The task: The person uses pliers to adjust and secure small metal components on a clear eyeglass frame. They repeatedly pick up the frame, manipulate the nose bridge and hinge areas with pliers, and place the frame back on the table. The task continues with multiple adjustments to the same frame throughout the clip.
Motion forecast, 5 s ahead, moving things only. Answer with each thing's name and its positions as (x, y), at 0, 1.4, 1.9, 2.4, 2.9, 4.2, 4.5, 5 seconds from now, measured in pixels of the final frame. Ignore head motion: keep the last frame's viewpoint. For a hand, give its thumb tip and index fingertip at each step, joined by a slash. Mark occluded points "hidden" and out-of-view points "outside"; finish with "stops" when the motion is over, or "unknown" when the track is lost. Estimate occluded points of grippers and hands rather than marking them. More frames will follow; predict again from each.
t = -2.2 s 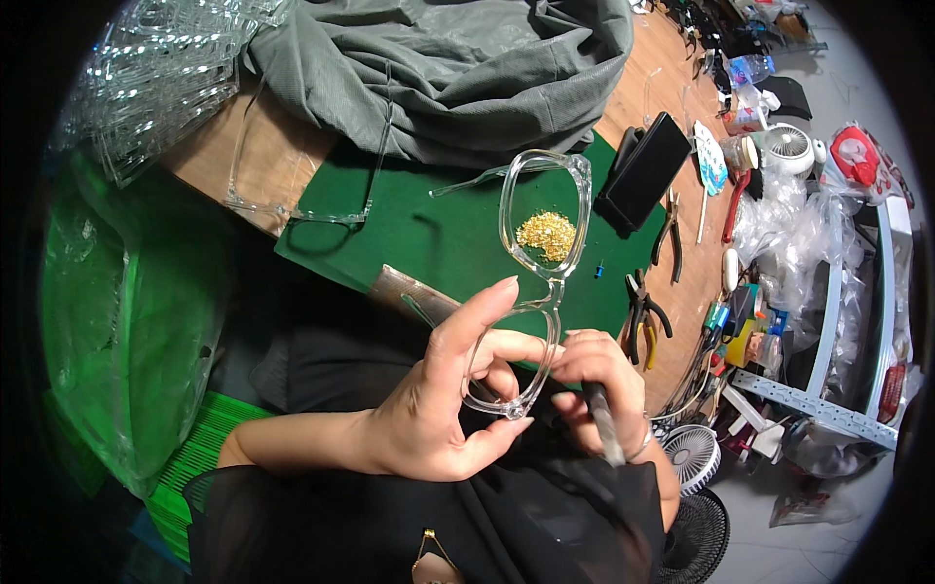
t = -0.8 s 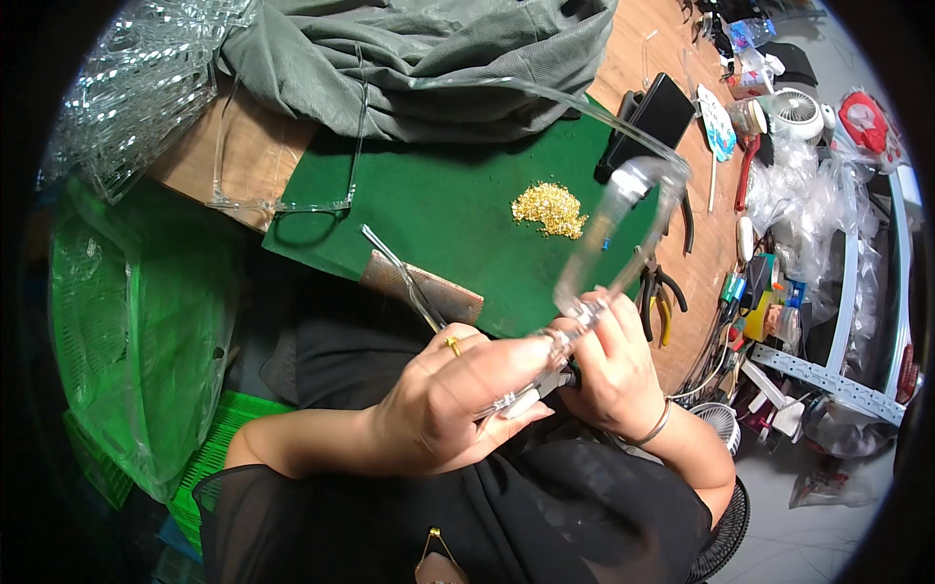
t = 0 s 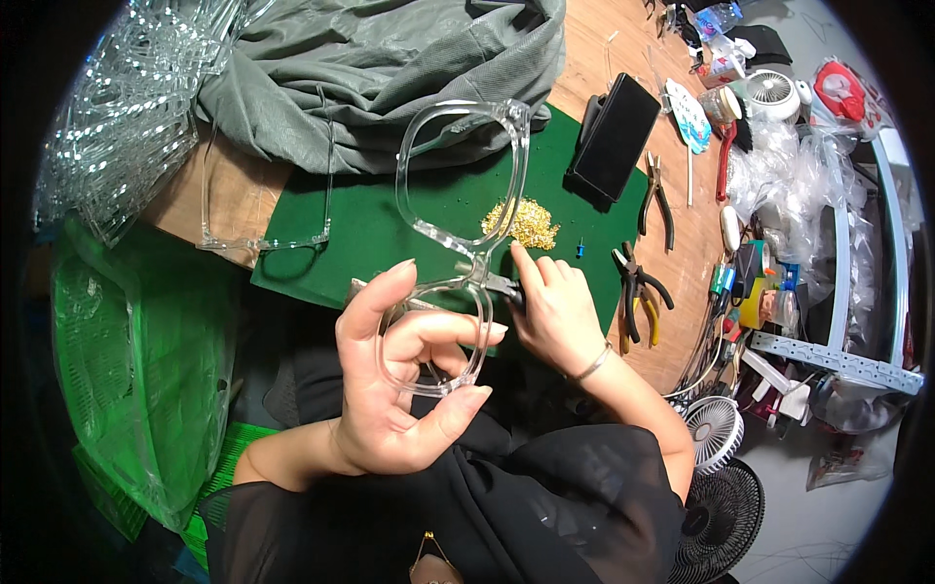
clear eyeglass frame: (479, 267) (487, 255) (497, 270) (502, 273) (502, 277) (514, 285) (509, 281) (506, 296)
black-handled flat-jaw pliers: (516, 293) (591, 377) (568, 422) (565, 414) (569, 426) (574, 424) (596, 417) (549, 388)
left hand: (475, 396)/(385, 249) (501, 390)/(430, 250) (495, 404)/(436, 273) (492, 402)/(442, 284) (493, 404)/(436, 288) (493, 417)/(457, 288) (497, 423)/(439, 285) (512, 437)/(446, 307)
right hand: (517, 305)/(518, 248) (521, 358)/(533, 358) (488, 390)/(511, 386) (488, 394)/(511, 383) (488, 401)/(510, 394) (490, 415)/(510, 399) (518, 406)/(537, 379) (539, 395)/(527, 359)

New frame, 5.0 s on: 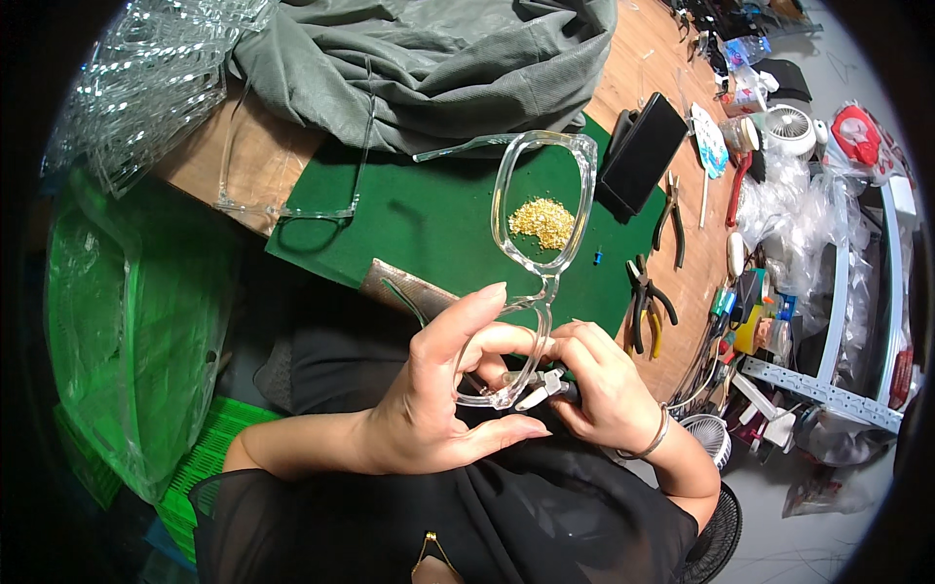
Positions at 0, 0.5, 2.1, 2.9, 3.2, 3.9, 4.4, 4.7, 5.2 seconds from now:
clear eyeglass frame: (548, 289) (567, 312) (501, 226) (515, 243) (520, 249) (516, 222) (502, 220) (497, 210) (486, 205)
black-handled flat-jaw pliers: (564, 387) (557, 391) (551, 381) (562, 399) (560, 388) (552, 360) (542, 360) (559, 310) (553, 314)
left hand: (532, 431)/(497, 293) (527, 417)/(507, 309) (503, 379)/(435, 217) (504, 388)/(477, 236) (504, 379)/(476, 243) (506, 347)/(478, 211) (505, 350)/(464, 211) (498, 344)/(448, 200) (482, 307)/(446, 181)
right hand: (551, 393)/(546, 356) (540, 394)/(547, 365) (518, 404)/(513, 383) (526, 425)/(544, 412) (527, 405)/(556, 394) (526, 395)/(527, 366) (516, 391)/(516, 357) (522, 329)/(526, 311) (529, 299)/(530, 287)

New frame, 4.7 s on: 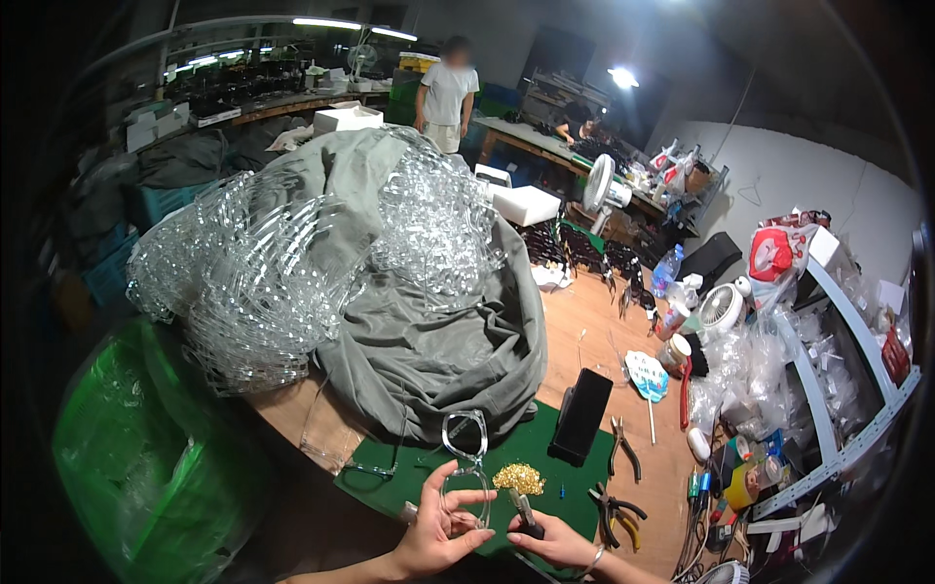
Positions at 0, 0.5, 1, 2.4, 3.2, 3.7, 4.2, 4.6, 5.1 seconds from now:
clear eyeglass frame: (476, 464) (471, 462) (468, 463) (473, 462) (474, 447) (471, 474) (454, 525) (463, 545) (466, 546)
black-handled flat-jaw pliers: (532, 526) (532, 533) (539, 534) (550, 531) (540, 556) (530, 545) (522, 550) (509, 532) (520, 509)
left hand: (485, 534)/(451, 461) (473, 513)/(449, 452) (469, 515)/(447, 458) (467, 515)/(449, 454) (476, 522)/(444, 435) (463, 484)/(451, 450) (442, 499)/(452, 511) (465, 547)/(474, 520) (475, 553)/(479, 522)
right hand: (506, 539)/(510, 532) (511, 525)/(513, 520) (515, 526)/(516, 521) (522, 523)/(523, 520) (520, 562)/(518, 541) (507, 552)/(514, 544) (512, 550)/(516, 536) (512, 535)/(513, 505) (511, 513)/(516, 503)

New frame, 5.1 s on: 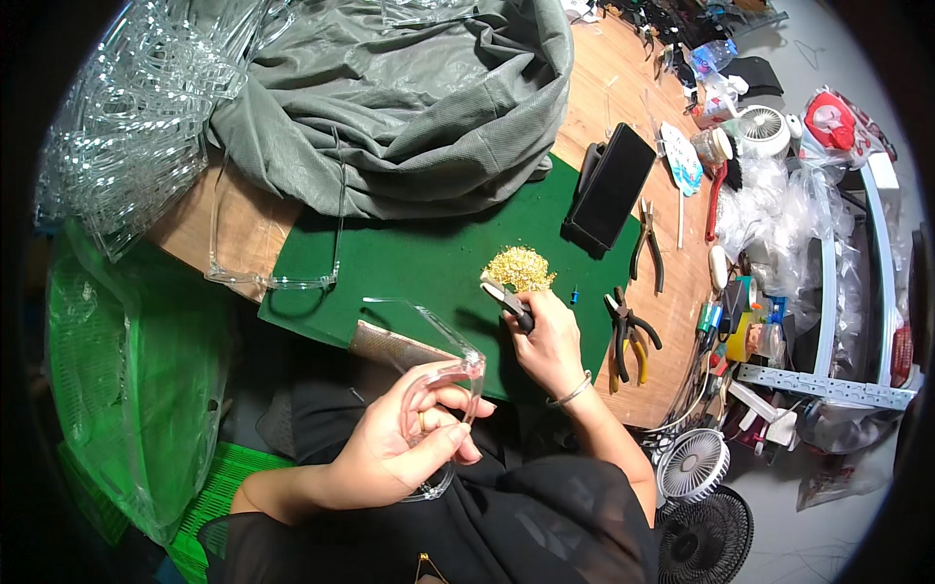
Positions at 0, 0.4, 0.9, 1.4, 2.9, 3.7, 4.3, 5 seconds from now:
clear eyeglass frame: (450, 416) (457, 419) (480, 435) (487, 441) (454, 452) (453, 451) (449, 457) (412, 440)
black-handled flat-jaw pliers: (522, 314) (558, 328) (571, 437) (576, 452) (542, 447) (537, 442) (537, 430) (545, 370)
left hand: (464, 432)/(469, 366) (475, 435)/(486, 372) (483, 467)/(506, 407) (491, 478)/(511, 415) (473, 468)/(485, 426) (473, 466)/(482, 421) (457, 471)/(474, 434) (431, 460)/(444, 398)
right hand: (510, 319)/(517, 306) (519, 331)/(529, 327) (503, 419)/(523, 406) (501, 426)/(527, 419) (513, 472)/(515, 446) (504, 462)/(525, 458) (517, 440)/(519, 410) (532, 380)/(535, 360)

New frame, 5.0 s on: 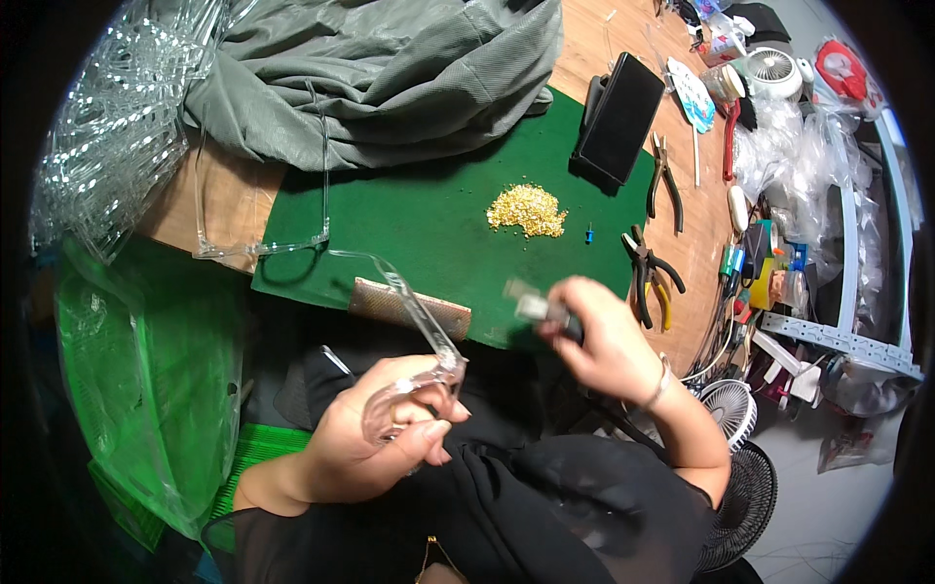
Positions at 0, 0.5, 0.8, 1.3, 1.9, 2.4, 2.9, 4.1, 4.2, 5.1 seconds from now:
clear eyeglass frame: (416, 404) (441, 397) (462, 395) (487, 408) (489, 405) (465, 418) (463, 413) (454, 432) (455, 435) (441, 423)
black-handled flat-jaw pliers: (562, 318) (540, 251) (574, 262) (589, 399) (590, 395) (567, 381) (559, 413) (557, 397) (558, 399) (548, 397)
left hand: (438, 426)/(449, 355) (462, 421)/(474, 352) (478, 415)/(489, 350) (501, 442)/(516, 380) (498, 448)/(510, 385) (486, 445)/(501, 388) (484, 438)/(492, 397) (466, 449)/(488, 413) (464, 450)/(488, 417) (438, 430)/(480, 409)
right hand: (549, 330)/(550, 307) (528, 255)/(540, 247) (542, 280)/(543, 273) (506, 387)/(528, 370) (506, 398)/(525, 375) (537, 400)/(532, 383) (525, 443)/(528, 423) (537, 410)/(532, 371) (539, 411)/(532, 371) (539, 388)/(544, 371)

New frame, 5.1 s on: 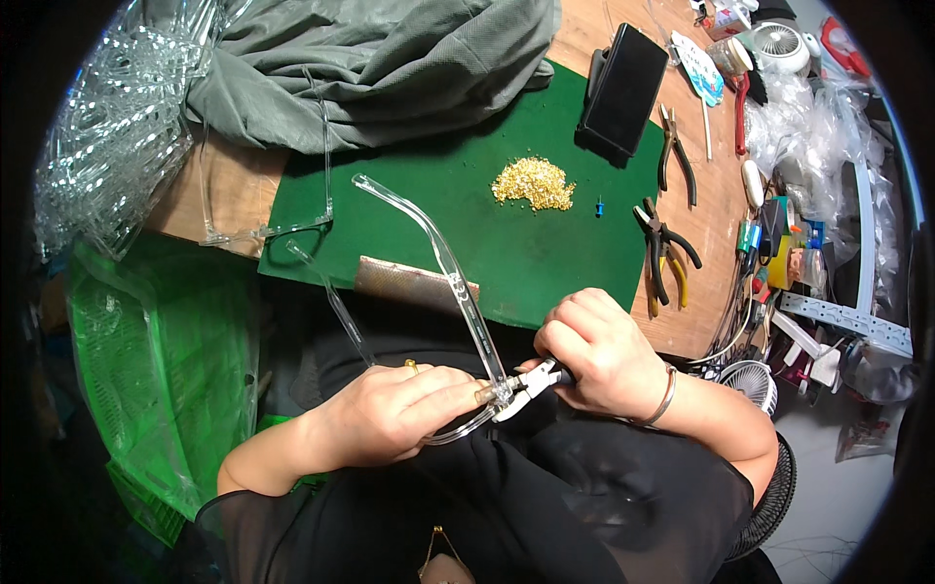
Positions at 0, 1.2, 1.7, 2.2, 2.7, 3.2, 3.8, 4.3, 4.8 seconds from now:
clear eyeglass frame: (446, 401) (424, 307) (449, 346) (455, 356) (448, 358) (448, 356) (426, 358) (429, 354) (418, 332)
black-handled flat-jaw pliers: (558, 374) (530, 226) (596, 385) (601, 394) (598, 394) (593, 397) (578, 356) (558, 378) (563, 331)
left hand: (444, 410)/(485, 386) (487, 382)/(476, 284) (520, 394)/(513, 297) (522, 410)/(522, 312) (516, 414)/(518, 316) (513, 411)/(514, 317) (487, 410)/(502, 324) (482, 401)/(507, 350) (474, 380)/(491, 302)
right hand: (548, 365)/(552, 346) (519, 233)/(531, 222) (514, 364)/(530, 355) (515, 386)/(532, 374) (510, 389)/(526, 376) (513, 387)/(528, 376) (557, 359)/(545, 328) (537, 384)/(545, 358) (539, 357)/(537, 309)

